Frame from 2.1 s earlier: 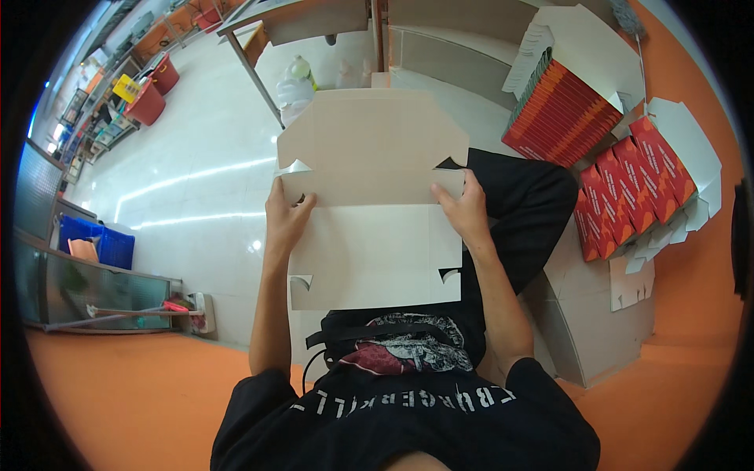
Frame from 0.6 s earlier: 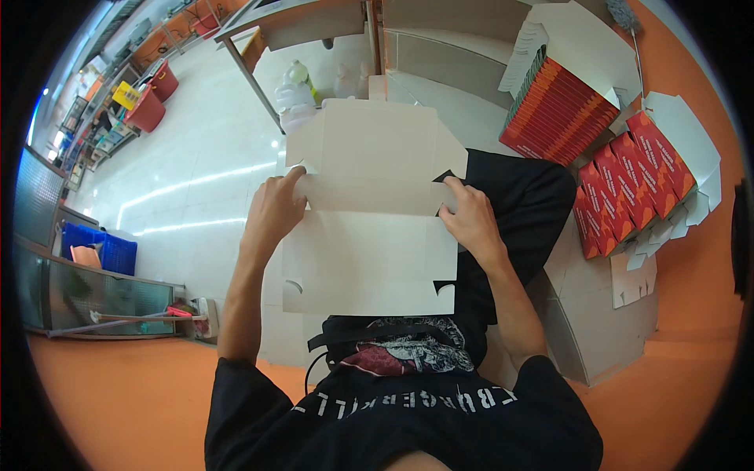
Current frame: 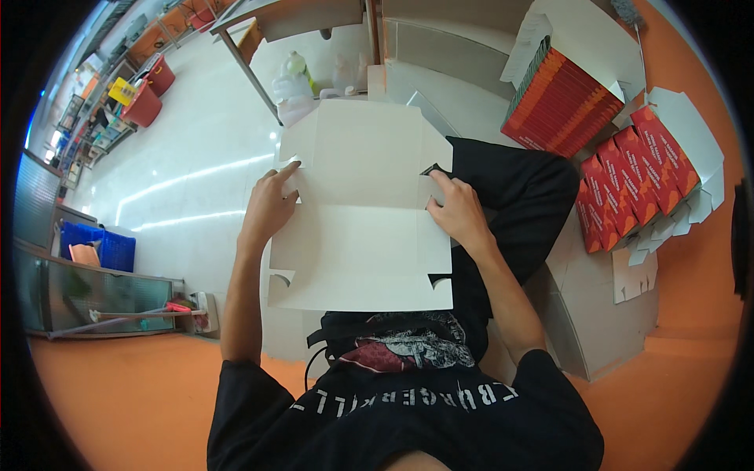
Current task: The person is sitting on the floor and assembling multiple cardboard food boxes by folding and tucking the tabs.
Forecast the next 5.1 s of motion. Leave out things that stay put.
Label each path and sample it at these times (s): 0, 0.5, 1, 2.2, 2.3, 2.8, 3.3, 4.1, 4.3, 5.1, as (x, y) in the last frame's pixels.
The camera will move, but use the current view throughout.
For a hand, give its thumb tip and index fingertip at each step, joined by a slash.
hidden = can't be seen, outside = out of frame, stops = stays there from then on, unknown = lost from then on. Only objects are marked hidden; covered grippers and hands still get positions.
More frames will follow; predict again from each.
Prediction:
flat white die-cut cardboard box blank: (363, 206) (367, 181) (373, 181) (394, 186) (386, 178) (363, 189) (354, 193) (382, 222) (379, 225) (371, 210)
left hand: (290, 195)/(296, 164) (291, 181)/(289, 156) (303, 206)/(291, 187) (267, 167)/(274, 124) (272, 141)/(276, 106) (312, 131)/(308, 108) (315, 127)/(316, 98) (354, 153)/(358, 108) (359, 156)/(362, 110) (304, 209)/(293, 209)
right hand: (435, 198)/(435, 172) (478, 211)/(488, 198) (416, 222)/(418, 205) (494, 238)/(495, 188) (477, 224)/(478, 182) (411, 235)/(407, 221) (447, 229)/(448, 215) (441, 192)/(443, 181) (444, 196)/(449, 186) (437, 186)/(454, 168)

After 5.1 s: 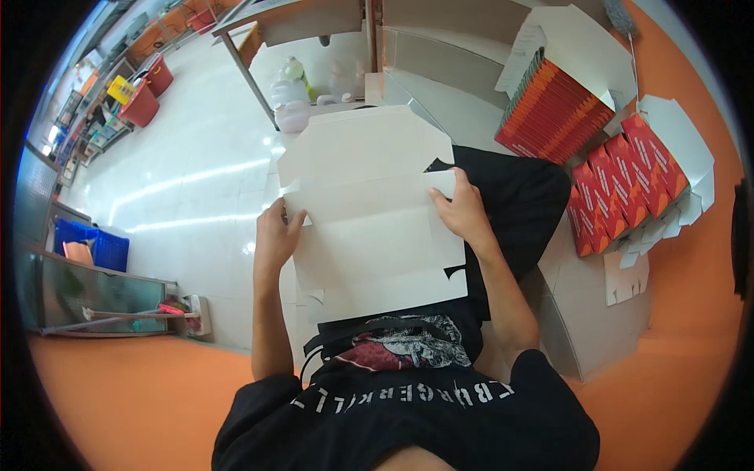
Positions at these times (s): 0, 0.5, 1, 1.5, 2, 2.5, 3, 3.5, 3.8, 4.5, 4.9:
flat white die-cut cardboard box blank: (369, 213) (372, 211) (375, 212) (385, 212) (393, 211) (388, 212) (389, 210) (388, 211) (390, 211) (385, 209) (394, 213)
left hand: (303, 211)/(292, 211) (308, 203)/(297, 206) (318, 196)/(300, 191) (339, 194)/(337, 186) (352, 193)/(350, 188) (348, 195)/(333, 193) (351, 199)/(335, 201) stops
right hand: (433, 190)/(450, 174) (434, 191)/(452, 179) (437, 194)/(443, 187) (441, 194)/(451, 184) (449, 197)/(456, 188) (446, 196)/(453, 186) (444, 198)/(457, 183) (446, 203)/(456, 189) (447, 203)/(459, 188) (447, 188)/(450, 184) (460, 192)/(441, 187)

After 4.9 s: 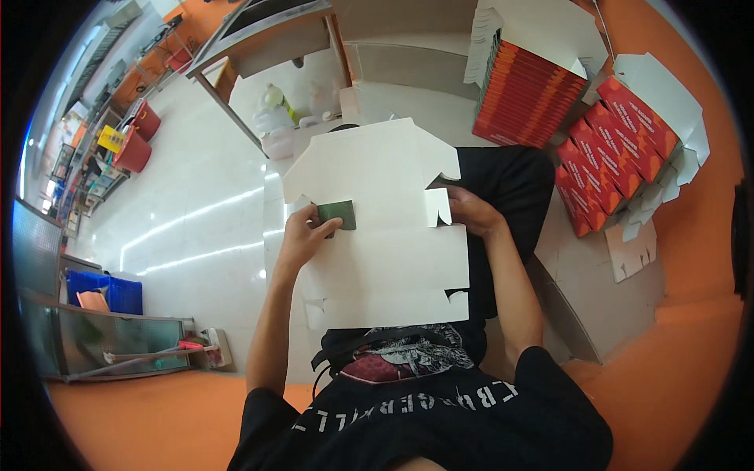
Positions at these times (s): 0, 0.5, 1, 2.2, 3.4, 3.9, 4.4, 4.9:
left hand: (339, 220)/(326, 225) (338, 221)/(328, 224) (340, 222)/(329, 226) (343, 217)/(332, 215) (341, 220)/(348, 201) stops
right hand: (439, 195)/(422, 193) (403, 210)/(402, 202) (440, 200)/(428, 196) (442, 207)/(439, 206) (447, 209)/(445, 210) (449, 222)/(453, 193) (448, 227)/(448, 198) (455, 220)/(452, 207)

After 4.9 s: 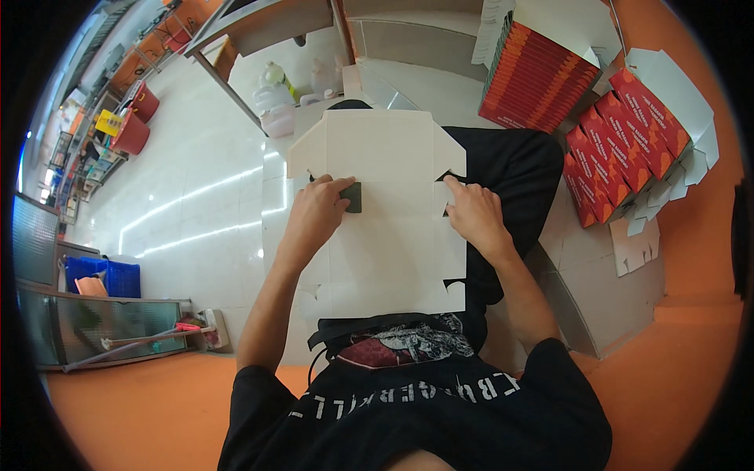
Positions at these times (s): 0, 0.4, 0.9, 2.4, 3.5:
left hand: (345, 204)/(353, 180) (345, 203)/(353, 180) (342, 198)/(330, 185) (311, 192)/(316, 190) (318, 226)/(312, 220)
right hand: (459, 202)/(456, 189) (454, 207)/(454, 178) (380, 199)/(383, 178) (338, 225)/(331, 212) (449, 234)/(458, 223)

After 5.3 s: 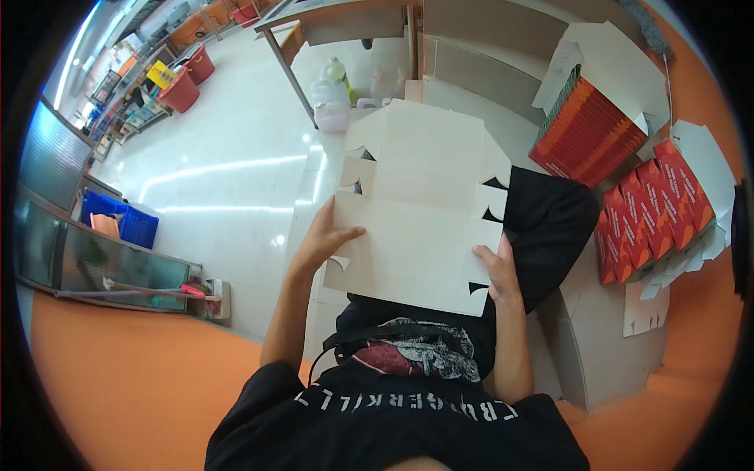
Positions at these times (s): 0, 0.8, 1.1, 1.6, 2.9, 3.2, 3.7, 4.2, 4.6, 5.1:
flat white die-cut cardboard box blank: (419, 206) (421, 206) (418, 203) (417, 197) (416, 196) (413, 198) (410, 210) (409, 219) (411, 213) (405, 222)
left hand: (362, 228)/(353, 197) (347, 250)/(337, 235) (353, 273)/(333, 237) (337, 289)/(339, 258) (337, 285)/(340, 258) (341, 292)/(343, 266) (343, 305)/(344, 280) (344, 312)/(345, 289) (327, 305)/(328, 275) (352, 259)/(345, 248)
right hand: (475, 247)/(480, 225) (476, 246)/(478, 226) (477, 240)/(479, 219) (475, 232)/(477, 211) (471, 299)/(477, 272) (475, 301)/(478, 275) (472, 309)/(475, 283) (476, 312)/(478, 288) (473, 314)/(475, 288) (478, 300)/(481, 282)

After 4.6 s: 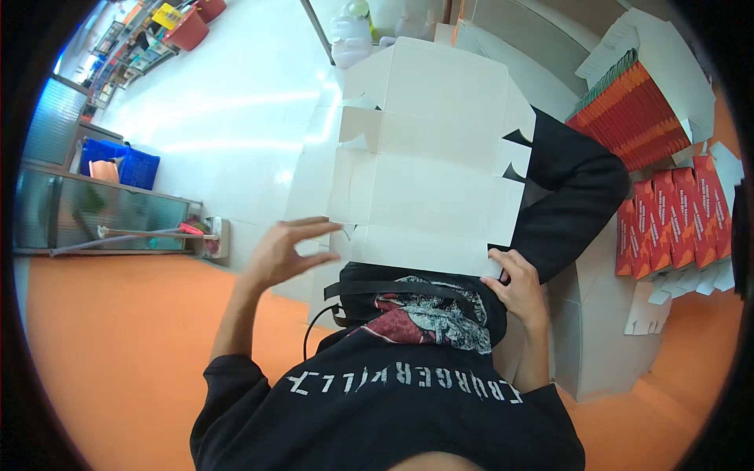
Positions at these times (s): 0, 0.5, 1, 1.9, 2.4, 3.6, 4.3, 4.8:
flat white die-cut cardboard box blank: (434, 159) (427, 168) (427, 168) (429, 169) (432, 168) (447, 172) (440, 169) (430, 164)
left hand: (330, 253)/(335, 219) (363, 204)/(356, 190) (362, 202)/(352, 187) (359, 202)/(331, 170) (362, 196)/(340, 176) (385, 191)/(376, 182) (390, 193)/(384, 174) (381, 188)/(376, 174)
right hand: (486, 280)/(493, 252) (497, 268)/(503, 248) (389, 209)/(397, 204) (494, 225)/(518, 194) (495, 229)/(508, 218) (498, 240)/(508, 238) (500, 231)/(518, 203) (484, 215)/(479, 198)

